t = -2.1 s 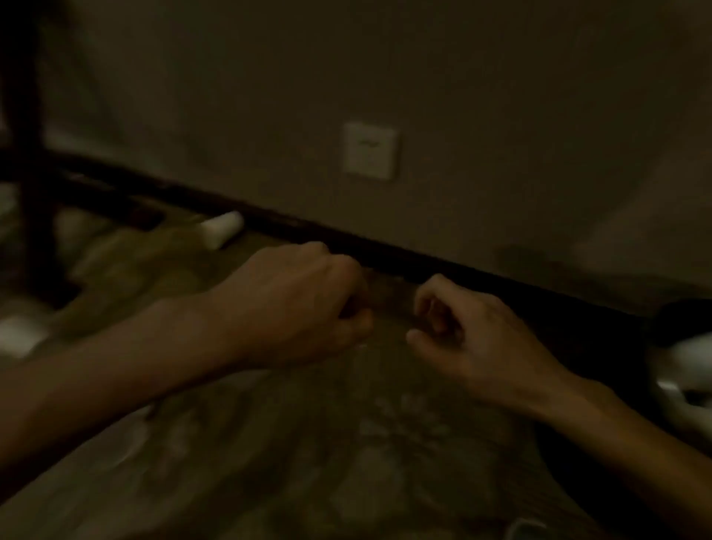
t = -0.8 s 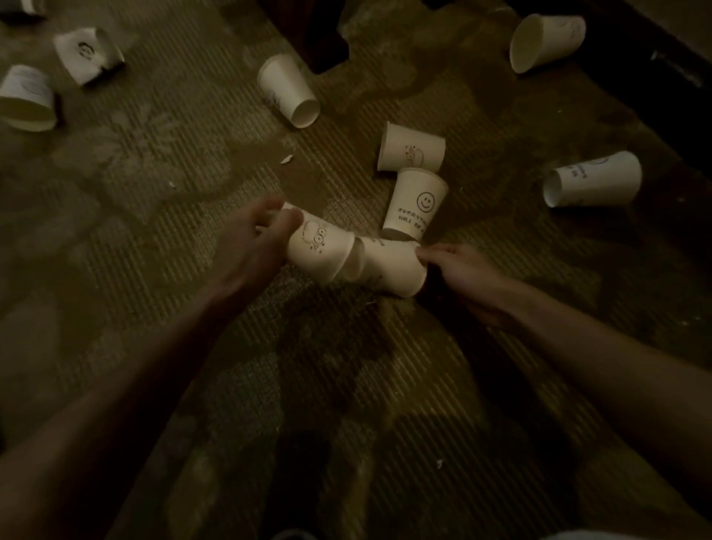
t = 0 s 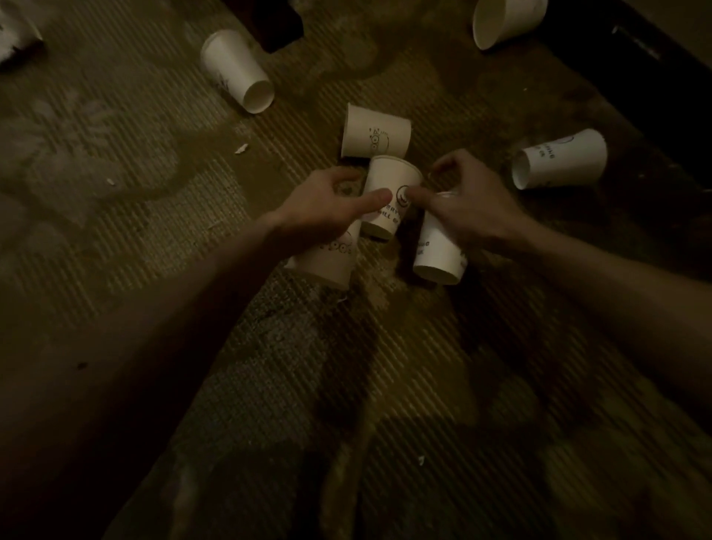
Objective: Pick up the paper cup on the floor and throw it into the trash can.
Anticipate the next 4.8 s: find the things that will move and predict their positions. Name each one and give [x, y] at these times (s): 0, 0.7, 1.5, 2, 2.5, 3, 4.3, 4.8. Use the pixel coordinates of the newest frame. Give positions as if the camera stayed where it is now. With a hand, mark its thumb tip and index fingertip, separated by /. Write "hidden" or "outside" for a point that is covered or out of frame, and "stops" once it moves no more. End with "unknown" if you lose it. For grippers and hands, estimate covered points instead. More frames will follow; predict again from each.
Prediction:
white paper cup with cartoon drawing: [328, 256] [406, 334] outside outside outside outside outside hidden
white smiley paper cup: [442, 242] [541, 311] hidden hidden hidden hidden hidden hidden
white smiley paper cup: [388, 196] [460, 250] hidden hidden hidden hidden hidden hidden
left hand: [387, 188]/[360, 170] [478, 279]/[463, 253] unknown
right hand: [405, 184]/[428, 165] [498, 213]/[499, 233] unknown

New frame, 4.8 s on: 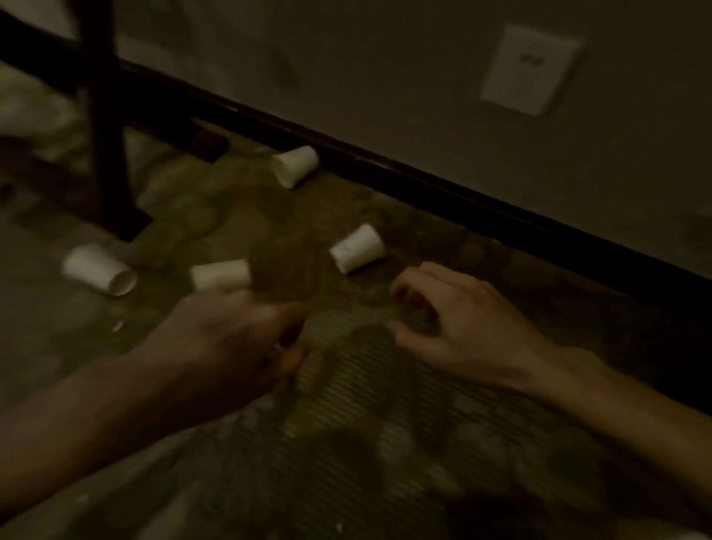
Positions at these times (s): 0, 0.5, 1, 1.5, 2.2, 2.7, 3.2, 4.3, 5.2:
white paper cup with cartoon drawing: [221, 276] [221, 276] [238, 288] [160, 284] [133, 276] [150, 299] [285, 236] outside outside
white smiley paper cup: [357, 249] [357, 249] [345, 243] [249, 258] [219, 275] [233, 289] [343, 230] outside outside
white paper cup: [100, 271] [100, 271] [100, 271] [100, 271] [151, 292] [192, 312] [313, 234] outside outside
left hand: [317, 339]/[289, 347] [261, 284]/[254, 264] [252, 292]/[238, 252] [169, 286]/[141, 272] [143, 271]/[122, 266] [155, 274]/[170, 277] [292, 205]/[296, 197] outside outside
right hand: [382, 324]/[384, 302] [341, 273]/[338, 244] [346, 269]/[324, 242] [215, 250]/[233, 252] [188, 256]/[203, 272] [208, 257]/[211, 287] [335, 193]/[324, 225] outside outside

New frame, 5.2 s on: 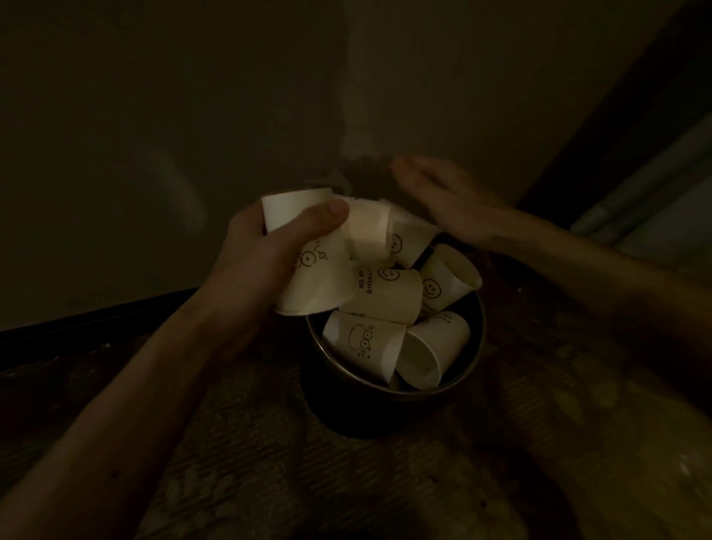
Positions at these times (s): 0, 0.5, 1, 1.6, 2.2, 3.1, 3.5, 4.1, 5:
white paper cup with cartoon drawing: [308, 252] [378, 280] [339, 255] [372, 241] [377, 248] hidden hidden hidden hidden
white paper cup: [366, 228] [475, 290] [460, 304] [458, 306] [458, 306] hidden hidden hidden hidden
left hand: [339, 211]/[335, 200] [392, 216]/[400, 230] [351, 190]/[354, 204] [356, 231]/[351, 220] [359, 234]/[342, 197] unknown
right hand: [388, 162]/[372, 180] [484, 323]/[478, 261] [468, 341]/[472, 263] [385, 243]/[385, 200] [393, 238]/[403, 204] unknown

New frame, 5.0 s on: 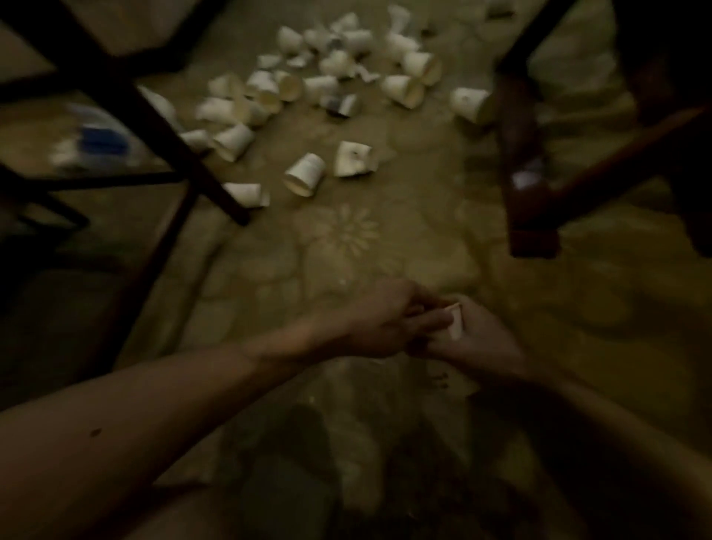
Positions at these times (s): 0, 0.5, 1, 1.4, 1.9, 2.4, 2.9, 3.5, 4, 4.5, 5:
white smiley paper cup: [439, 345] [339, 215] [373, 199] [376, 211] [368, 152] [382, 29] outside hidden hidden hidden outside
white smiley paper cup: [305, 175] [305, 175] [305, 175] [326, 185] [333, 151] [327, 13] hidden hidden hidden hidden outside
crushed panda paper cup: [355, 159] [355, 159] [355, 159] [355, 159] [352, 175] [347, 86] outside hidden hidden outside outside
left hand: [449, 311]/[435, 329] [341, 167]/[329, 193] [305, 159]/[297, 153] [328, 186]/[316, 178] [336, 143]/[343, 156] outside/[344, 23] unknown
right hand: [401, 351]/[406, 319] [308, 199]/[299, 195] [341, 178]/[367, 179] [343, 192]/[376, 192] [350, 127]/[348, 142] outside/[339, 1] unknown

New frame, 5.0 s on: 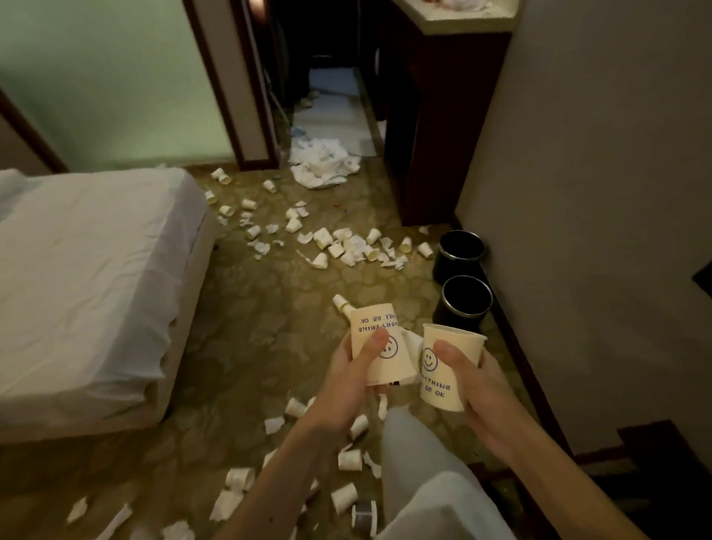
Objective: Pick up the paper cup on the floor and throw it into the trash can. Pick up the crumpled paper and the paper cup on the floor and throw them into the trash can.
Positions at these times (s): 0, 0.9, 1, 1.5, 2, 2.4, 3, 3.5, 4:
white smiley paper cup: [448, 366] [449, 197] [450, 199] [464, 242] [454, 296] [461, 321] [454, 323] [454, 323] hidden
white smiley paper cup: [382, 344] [412, 166] [415, 162] [441, 190] [453, 259] [460, 294] [461, 309] stops
crushed panda paper cup: [409, 354] [427, 181] [429, 179] [448, 208] [448, 249] [448, 274] [448, 302] stops
left hand: [384, 337]/[386, 332] [424, 129]/[418, 155] [426, 125]/[421, 150] [455, 154]/[448, 171] [469, 238]/[461, 243] [473, 278]/[464, 281] [467, 288]/[465, 289] [449, 334]/[463, 336] [461, 355]/[475, 355]
right hand: [435, 357]/[431, 333] [449, 135]/[443, 150] [451, 137]/[446, 151] [469, 184]/[474, 192] [470, 251]/[471, 260] [471, 286]/[472, 296] [467, 303]/[467, 298] [466, 339]/[463, 337] [473, 356]/[473, 354]

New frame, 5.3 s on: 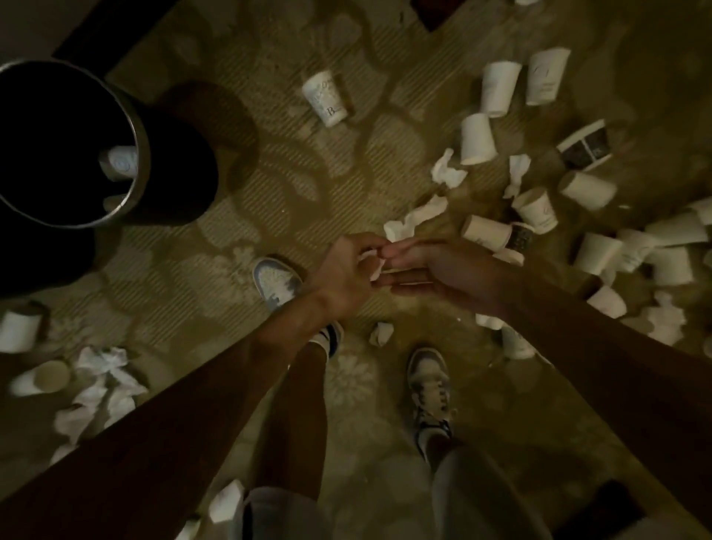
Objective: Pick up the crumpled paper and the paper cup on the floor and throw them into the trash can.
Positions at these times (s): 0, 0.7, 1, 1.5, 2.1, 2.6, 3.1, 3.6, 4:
small crumpled white tissue: [373, 265] hidden hidden hidden [271, 381] [286, 379] [332, 301] [352, 278] [344, 278]
small crumpled paper scrap: [382, 333] [382, 333] [381, 335] [344, 338] [276, 385] [288, 382] [343, 310] [360, 288] hidden
cotton swab: hidden [301, 358] [301, 358] [301, 358] [299, 362] [288, 338] [344, 292] [366, 275] [351, 267]
long twisted white tissue: [415, 218] [415, 218] [415, 218] [415, 218] [415, 218] [415, 218] [415, 218] [408, 225] [388, 257]
left hand: [374, 256]/[390, 254] [371, 336]/[374, 330] [367, 321]/[372, 325] [325, 320]/[355, 322] [274, 369]/[274, 359] [283, 356]/[293, 362] [343, 288]/[348, 296] [369, 272]/[369, 268] [358, 265]/[360, 270]
right hand: [391, 260]/[376, 257] [399, 342]/[399, 343] [380, 328]/[385, 320] [346, 332]/[342, 319] [297, 355]/[291, 350] [297, 339]/[299, 342] [349, 297]/[349, 303] [395, 236]/[412, 207] [379, 254]/[387, 247]

